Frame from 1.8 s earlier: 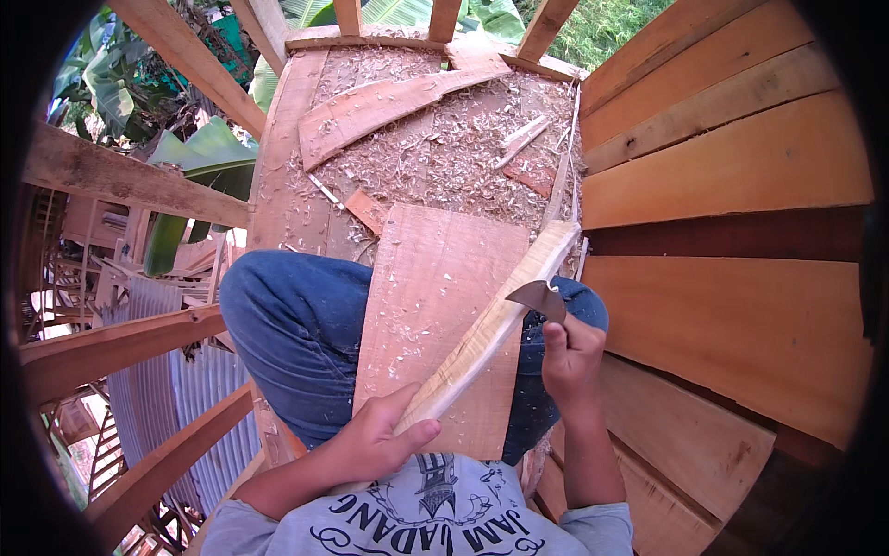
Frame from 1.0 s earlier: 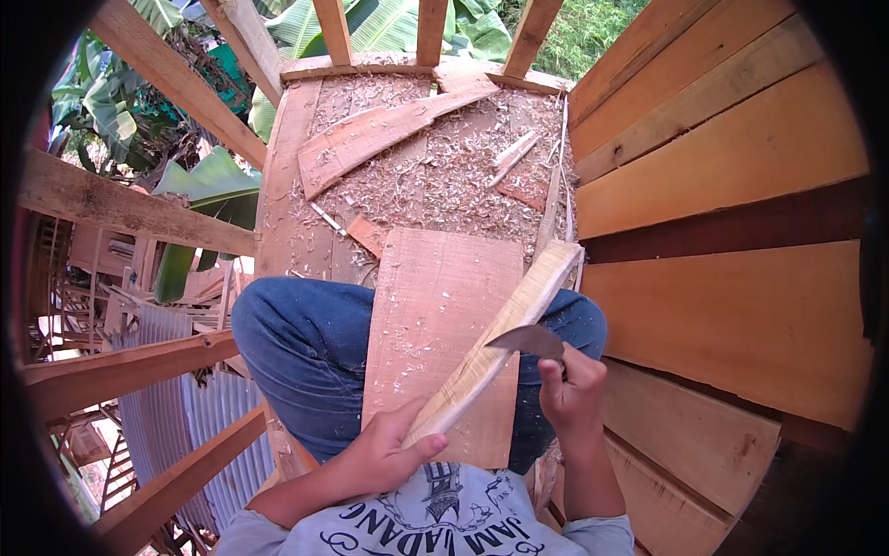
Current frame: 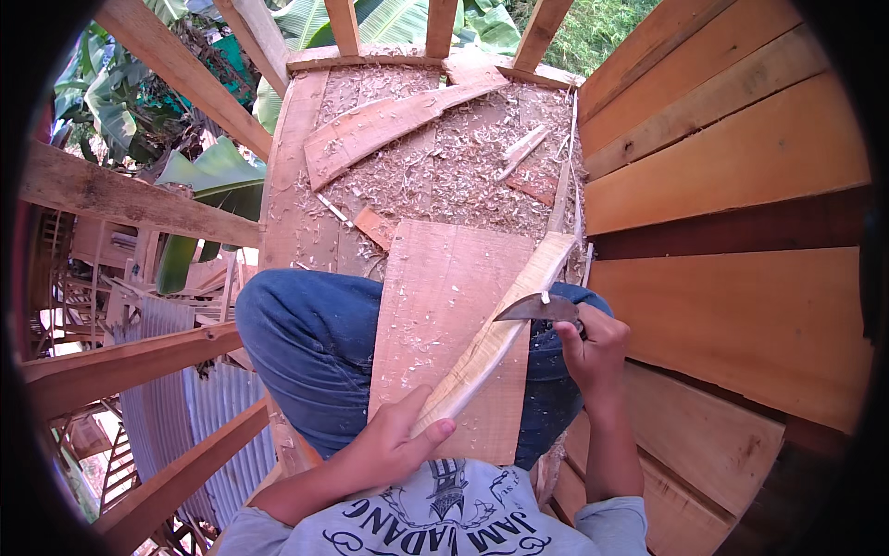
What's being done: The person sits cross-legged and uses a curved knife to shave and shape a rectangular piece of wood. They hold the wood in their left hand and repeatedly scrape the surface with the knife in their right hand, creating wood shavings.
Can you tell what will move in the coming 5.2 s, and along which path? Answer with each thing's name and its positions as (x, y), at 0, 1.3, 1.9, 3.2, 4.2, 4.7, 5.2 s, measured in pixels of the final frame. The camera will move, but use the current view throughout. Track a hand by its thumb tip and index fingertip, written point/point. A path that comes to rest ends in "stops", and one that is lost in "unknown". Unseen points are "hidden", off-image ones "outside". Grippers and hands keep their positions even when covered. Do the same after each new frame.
long pale wooden stick: (486, 349) (494, 342) (495, 359) (497, 373) (488, 374) stops
curved knife: (556, 310) (560, 297) (559, 335) (576, 344) (575, 333) (567, 346) (575, 347)
left hand: (457, 424)/(448, 410) (457, 417)/(457, 403) (444, 424)/(459, 402) (451, 440)/(464, 410) (461, 461)/(460, 412) stops
right hand: (530, 339)/(564, 354) (553, 320)/(563, 330) (553, 379)/(563, 377) (568, 398)/(567, 407) (563, 386)/(561, 399) (556, 387)/(556, 393) (563, 406)/(560, 415)

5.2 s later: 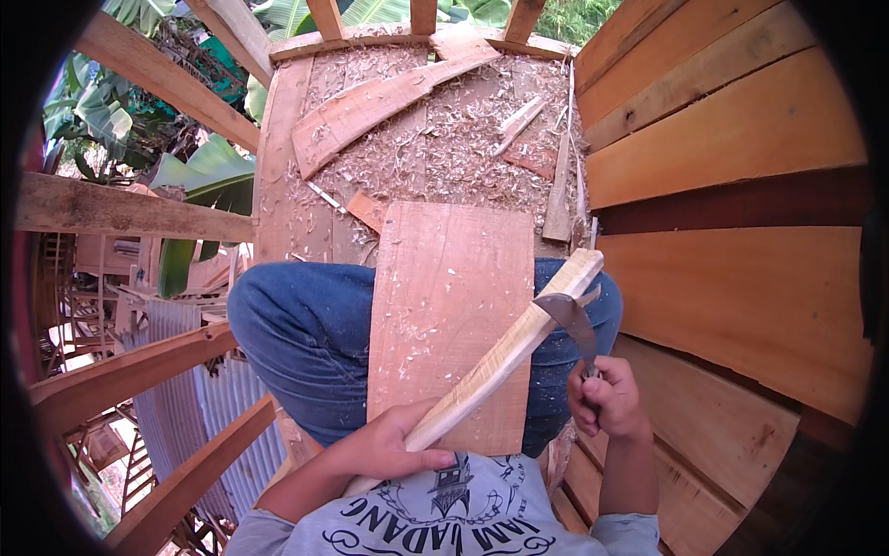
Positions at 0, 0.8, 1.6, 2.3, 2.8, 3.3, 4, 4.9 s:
long pale wooden stick: (490, 367) (501, 366) (489, 356) (469, 342) (473, 348) (431, 337) (424, 303) (460, 342)
curved knife: (581, 331) (525, 385) (567, 314) (568, 347) (506, 369) (538, 296) (561, 297) (547, 309)
left hand: (457, 459)/(461, 411) (468, 465)/(468, 408) (466, 463)/(464, 400) (438, 443)/(422, 425) (436, 462)/(408, 446) (393, 453)/(392, 438) (410, 388)/(397, 365) (438, 437)/(407, 405)
right hand: (569, 395)/(566, 403) (550, 388)/(551, 397) (577, 333)/(587, 347) (547, 364)/(550, 376) (540, 354)/(561, 357) (535, 324)/(542, 341) (550, 320)/(538, 320) (556, 311)/(596, 325)

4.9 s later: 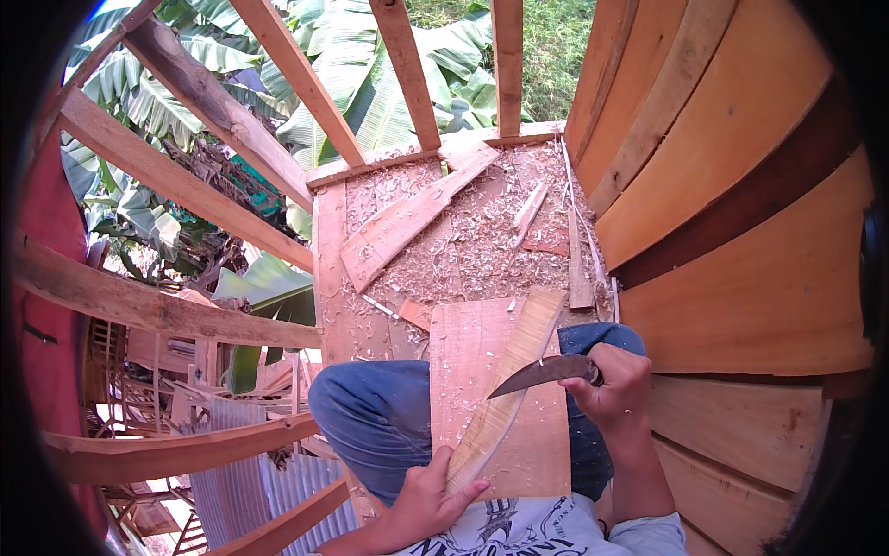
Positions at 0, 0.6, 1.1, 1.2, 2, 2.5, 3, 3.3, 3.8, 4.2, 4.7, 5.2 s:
long pale wooden stick: (497, 407) (490, 401) (496, 416) (518, 428) (465, 396) (480, 404) (497, 408) (505, 394) (514, 402) (500, 408) (477, 398) (482, 407)
curved knife: (558, 368) (536, 394) (578, 326) (653, 268) (554, 372) (552, 323) (557, 364) (636, 284) (588, 317) (541, 378) (566, 364) (610, 323)
left hand: (488, 483)/(461, 463) (480, 481)/(457, 462) (484, 488)/(460, 471) (483, 488)/(459, 470) (467, 468)/(449, 451) (476, 476)/(459, 459) (483, 472)/(463, 458) (490, 469)/(477, 454) (494, 476)/(479, 458) (486, 474)/(467, 465) (477, 467)/(458, 459) (474, 471)/(460, 459)
right hand: (562, 368)/(606, 371) (532, 406)/(584, 398) (586, 327)/(616, 341) (632, 296)/(644, 326) (547, 388)/(581, 389) (557, 333)/(593, 339) (550, 371)/(590, 370) (627, 306)/(635, 337) (570, 342)/(603, 348) (538, 389)/(584, 384) (557, 384)/(592, 387) (595, 345)/(616, 364)

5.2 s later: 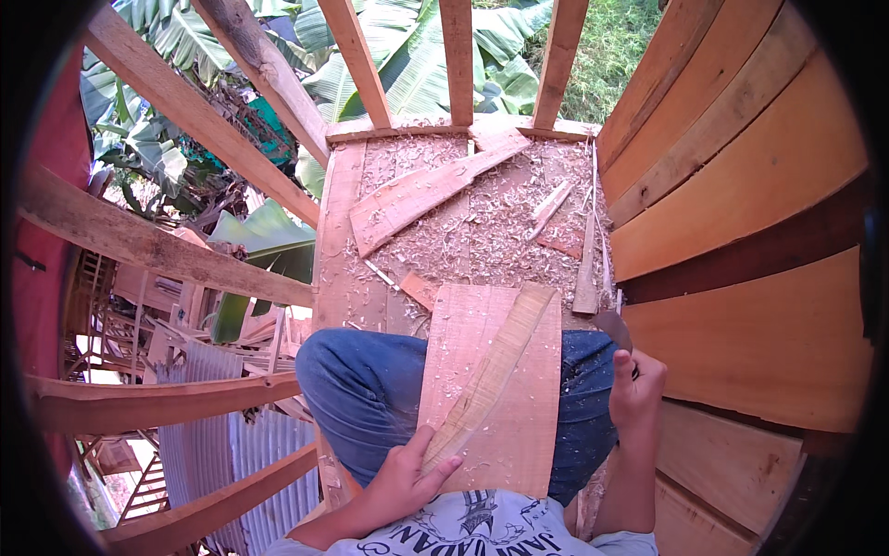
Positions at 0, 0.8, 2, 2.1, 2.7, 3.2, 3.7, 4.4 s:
long pale wooden stick: (478, 396) (482, 389) (483, 396) (485, 399) (490, 396) (499, 422) (510, 401) (497, 409)
curved knife: (618, 334) (502, 408) (558, 343) (530, 375) (544, 360) (596, 328) (585, 346) (578, 363)
left hand: (460, 461)/(446, 446) (459, 462)/(458, 448) (463, 462)/(457, 451) (462, 465)/(458, 451) (460, 455)/(473, 435) (483, 459)/(494, 423) (477, 465)/(485, 446) (467, 473)/(476, 448)
right hand: (602, 353)/(615, 376) (515, 410)/(560, 407) (553, 368)/(566, 367) (533, 392)/(554, 393) (565, 417)/(549, 399) (606, 398)/(604, 371) (604, 395)/(593, 380) (593, 415)/(580, 400)

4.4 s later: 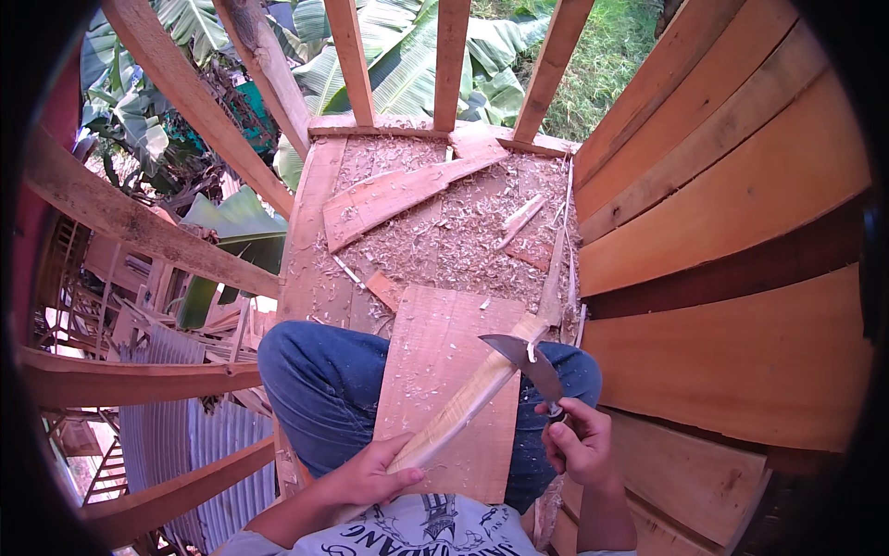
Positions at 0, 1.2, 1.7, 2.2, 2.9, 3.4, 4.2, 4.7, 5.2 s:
long pale wooden stick: (457, 411) (439, 431) (465, 424) (469, 402) (447, 380) (469, 396) (450, 394) (480, 422) (455, 394)
curved knife: (540, 371) (585, 315) (627, 325) (553, 372) (501, 388) (507, 400) (516, 366) (524, 349) (541, 382)
left hand: (425, 473)/(434, 450) (438, 452)/(452, 445) (446, 464)/(457, 449) (440, 462)/(444, 438) (431, 444)/(413, 444) (436, 474)/(415, 470) (427, 460)/(410, 461) (441, 487)/(447, 476) (421, 470)/(404, 466)
right hand: (553, 424)/(541, 408) (584, 367)/(588, 350) (606, 380)/(610, 367) (556, 418)/(549, 406) (500, 423)/(508, 411) (505, 412)/(543, 412) (510, 388)/(549, 398) (542, 370)/(563, 389) (529, 400)/(546, 414)

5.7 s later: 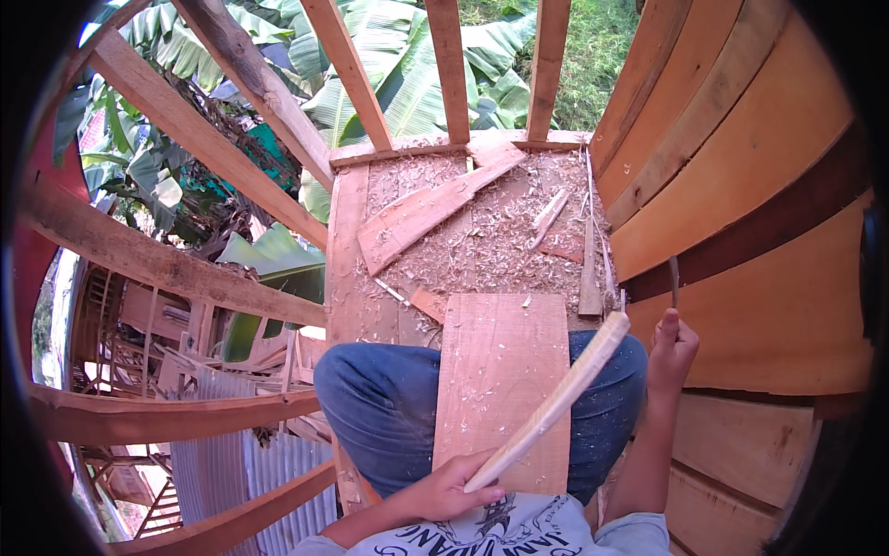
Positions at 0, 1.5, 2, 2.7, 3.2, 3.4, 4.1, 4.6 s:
long pale wooden stick: (540, 420) (478, 386) (488, 378) (503, 378) (504, 408) (475, 439) (400, 332) (421, 352)
curved knife: (675, 289) (653, 323) (595, 337) (600, 295) (587, 255) (586, 258) (580, 224) (590, 246)
wide flat wooden board: (503, 391) (503, 391) (503, 391) (503, 391) (513, 384) (514, 385) (503, 359) (504, 364)
left hand: (506, 494)/(511, 476) (476, 443)/(460, 445) (484, 423)/(479, 434) (494, 426)/(489, 432) (488, 465)/(483, 463) (464, 489)/(464, 480) (403, 367)/(421, 381) (432, 389)/(435, 397)
right hand: (669, 308)/(663, 346) (651, 335)/(634, 365) (569, 349)/(575, 370) (578, 316)/(569, 315) (564, 286)/(565, 292) (570, 288)/(572, 295) (562, 252)/(564, 258) (569, 264)/(570, 267)

